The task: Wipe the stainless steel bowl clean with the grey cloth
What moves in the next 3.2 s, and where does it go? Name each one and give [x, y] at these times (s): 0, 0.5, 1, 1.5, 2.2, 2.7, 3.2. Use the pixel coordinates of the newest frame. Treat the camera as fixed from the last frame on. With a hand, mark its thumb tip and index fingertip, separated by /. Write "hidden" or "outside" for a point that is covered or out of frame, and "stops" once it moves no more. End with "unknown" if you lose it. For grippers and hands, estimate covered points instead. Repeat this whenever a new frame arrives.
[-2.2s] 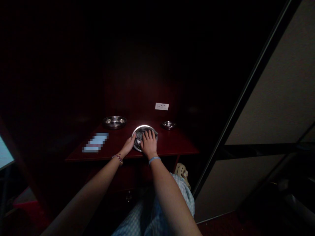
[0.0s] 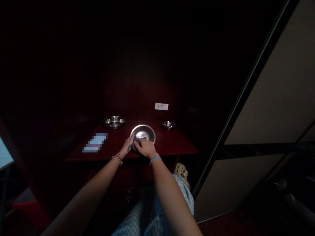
grey cloth: [137, 144] [135, 145] [135, 144] [137, 143] [140, 145] [151, 138] [161, 132]
right hand: [134, 142]/[138, 142] [132, 155]/[135, 142] [136, 151]/[136, 143] [137, 145]/[138, 146] [142, 138]/[140, 140] unknown

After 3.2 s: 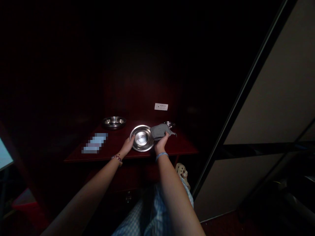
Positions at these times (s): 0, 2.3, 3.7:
grey cloth: [161, 132] [148, 132] [151, 135]
right hand: [165, 131]/[158, 127] [150, 134]/[151, 129] [151, 139]/[154, 137]

